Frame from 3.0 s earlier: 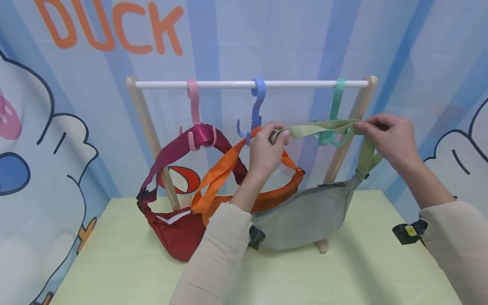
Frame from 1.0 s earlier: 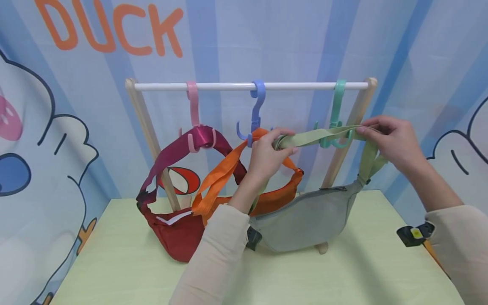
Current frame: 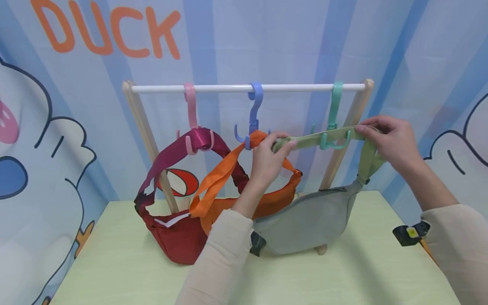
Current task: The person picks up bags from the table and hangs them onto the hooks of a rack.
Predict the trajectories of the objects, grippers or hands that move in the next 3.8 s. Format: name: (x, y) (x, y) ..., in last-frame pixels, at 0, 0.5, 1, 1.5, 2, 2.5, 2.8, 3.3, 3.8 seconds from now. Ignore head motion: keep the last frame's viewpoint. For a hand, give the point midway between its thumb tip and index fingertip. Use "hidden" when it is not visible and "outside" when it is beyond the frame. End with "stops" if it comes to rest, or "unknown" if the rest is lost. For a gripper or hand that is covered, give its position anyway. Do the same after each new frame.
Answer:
left hand: (290, 141) (288, 145) (287, 149) (288, 150) (288, 153) (284, 159) (280, 163) (271, 172) (264, 183)
right hand: (349, 130) (348, 134) (345, 139) (343, 143) (343, 145) (346, 147) (349, 148) (354, 154) (360, 163)

